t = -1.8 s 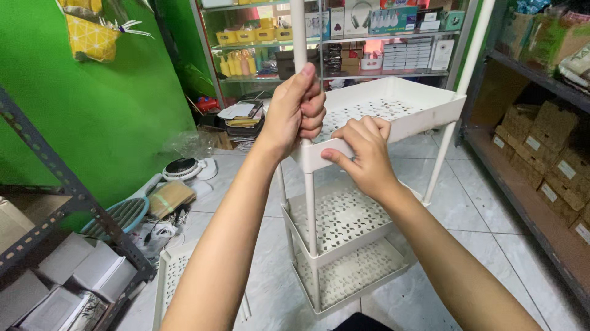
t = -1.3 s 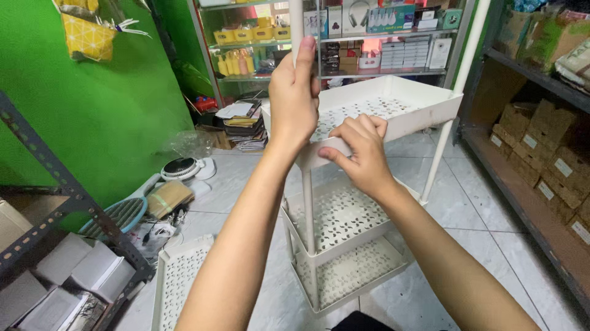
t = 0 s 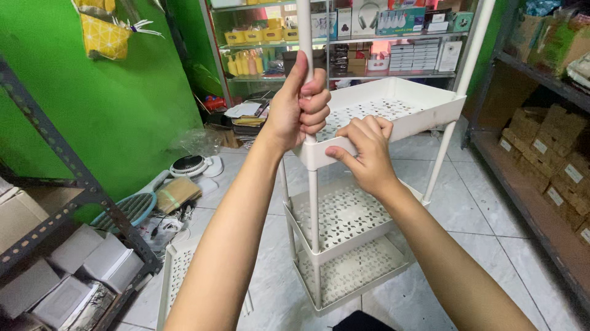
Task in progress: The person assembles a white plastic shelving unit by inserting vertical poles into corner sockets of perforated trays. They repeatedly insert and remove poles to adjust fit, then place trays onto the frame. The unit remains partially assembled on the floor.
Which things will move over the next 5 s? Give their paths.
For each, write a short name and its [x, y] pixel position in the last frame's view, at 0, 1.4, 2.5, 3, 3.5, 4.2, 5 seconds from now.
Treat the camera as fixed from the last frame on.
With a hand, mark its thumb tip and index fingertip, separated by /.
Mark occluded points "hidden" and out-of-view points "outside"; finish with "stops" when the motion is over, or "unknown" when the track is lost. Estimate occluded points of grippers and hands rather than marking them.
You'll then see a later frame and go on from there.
white plastic pole: [306, 63] [305, 73] [302, 71] [303, 75] [302, 74] [299, 74] [305, 75]
left hand: [297, 49]/[305, 91] [317, 80]/[310, 107] [285, 45]/[295, 92] [309, 74]/[312, 100] [288, 52]/[296, 102] [286, 53]/[301, 77] [308, 71]/[310, 67]

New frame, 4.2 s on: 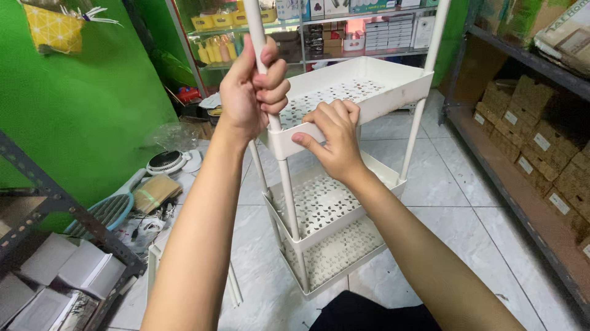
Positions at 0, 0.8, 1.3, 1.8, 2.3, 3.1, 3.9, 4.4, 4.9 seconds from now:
white plastic pole: [261, 57] [260, 60] [266, 67] [205, 107] [200, 213] [217, 271] [213, 267] [209, 262] [189, 242]
left hand: [243, 34]/[262, 60] [269, 53]/[272, 49] [257, 30]/[285, 16] [202, 71]/[217, 56] [215, 220]/[213, 218] [230, 274]/[224, 272] [226, 271]/[224, 261] [229, 213]/[227, 203] [290, 129]/[278, 97]
right hand: [291, 139]/[306, 125] [294, 137]/[308, 122] [293, 139]/[307, 122] [290, 128]/[292, 112] [225, 230]/[222, 216] [241, 281]/[242, 262] [237, 285]/[236, 264] [234, 229]/[234, 201] [294, 126]/[298, 99]

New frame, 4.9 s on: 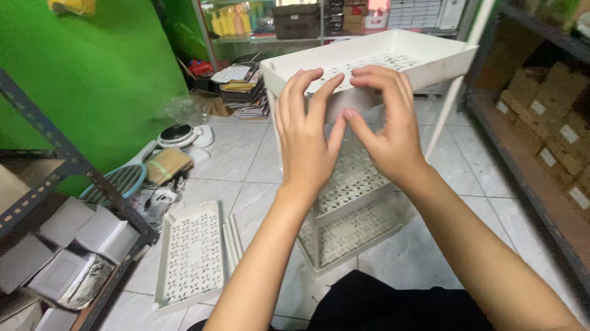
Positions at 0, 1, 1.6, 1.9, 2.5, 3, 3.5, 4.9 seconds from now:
white three-tier plastic shelving unit: [364, 156] [366, 165] [357, 165] [357, 165] [347, 165] [339, 161] [349, 160] [356, 164]
white plastic pole: [480, 21] [538, 7] [519, 3] [513, 3] [451, 15] [407, 35] [356, 32] [345, 9]
left hand: [343, 116]/[336, 79] [307, 112]/[299, 92] [349, 100]/[349, 90] [352, 94]/[350, 89] [351, 93]/[345, 101] [392, 103]/[378, 107] [343, 81]/[339, 97] outside/[359, 48]
right hand: [347, 113]/[358, 82] [375, 106]/[388, 79] [374, 112]/[386, 84] [399, 104]/[409, 88] [397, 112]/[468, 49] [375, 107]/[392, 75] [374, 84]/[376, 100] [371, 85]/[376, 103]

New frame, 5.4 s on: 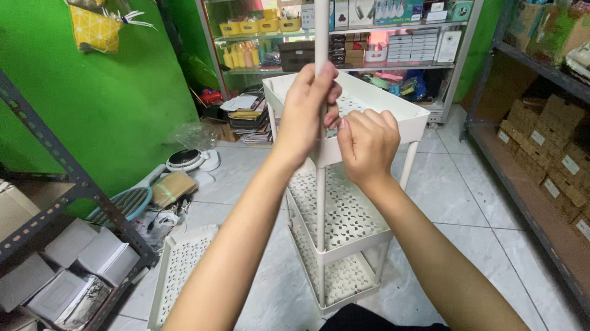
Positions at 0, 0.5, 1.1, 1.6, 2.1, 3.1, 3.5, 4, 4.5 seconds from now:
left hand: [322, 67]/[334, 81] [335, 64]/[329, 94] [324, 71]/[319, 91] [338, 57]/[337, 82] [326, 56]/[315, 89] [321, 56]/[329, 85] [331, 75]/[340, 66] [308, 52]/[318, 88] [333, 85]/[329, 83]

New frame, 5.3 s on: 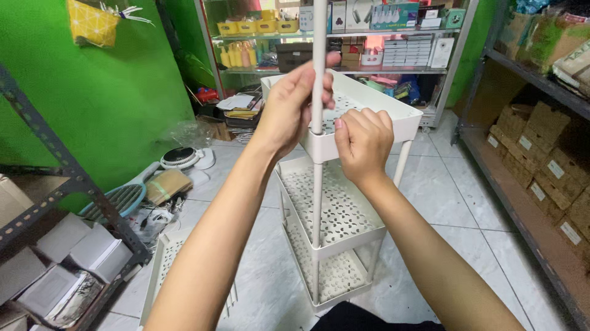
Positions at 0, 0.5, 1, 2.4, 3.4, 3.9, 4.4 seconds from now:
white plastic pole: [319, 61] [278, 72] [230, 159] [227, 274] [211, 268] [211, 268] hidden
left hand: [314, 70]/[337, 58] [273, 75]/[292, 61] [236, 183]/[241, 178] [242, 284]/[235, 275] [291, 199]/[292, 185] [306, 167]/[300, 143] [316, 132]/[318, 120]
right hand: [336, 121]/[343, 135] [333, 119]/[338, 119] [245, 197]/[241, 176] [250, 292]/[250, 269] [284, 223]/[290, 192] [310, 195]/[324, 161] [319, 156]/[313, 142]

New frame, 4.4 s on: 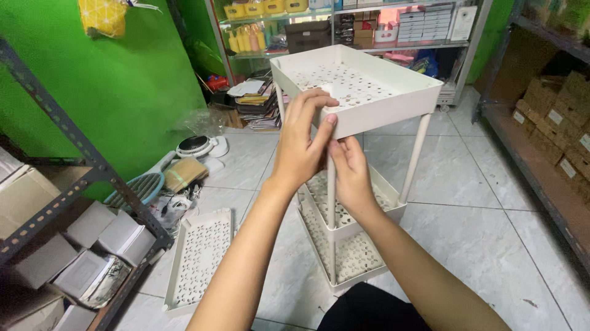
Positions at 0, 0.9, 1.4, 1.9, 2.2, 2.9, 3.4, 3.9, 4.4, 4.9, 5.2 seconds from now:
white three-tier plastic shelving unit: [350, 165] [349, 160] [347, 160] [348, 161] [352, 165] [353, 162] [344, 162] [335, 163] [335, 160] stops
left hand: [332, 117]/[333, 104] [329, 116]/[324, 106] [330, 109]/[325, 102] [340, 123]/[327, 106] [329, 125]/[318, 108] [332, 120]/[322, 104] [367, 120]/[364, 103] [371, 125]/[365, 104] [355, 122]/[351, 109] [350, 121]/[344, 107] [349, 120]/[344, 107]
right hand: [335, 142]/[328, 127] [340, 135]/[323, 146] [343, 131]/[322, 149] [355, 131]/[328, 135] [375, 116]/[329, 125] [375, 135]/[368, 133] [366, 149]/[362, 137] [376, 136]/[380, 135] [368, 135]/[351, 141] [364, 134]/[352, 150] [371, 129]/[349, 142]

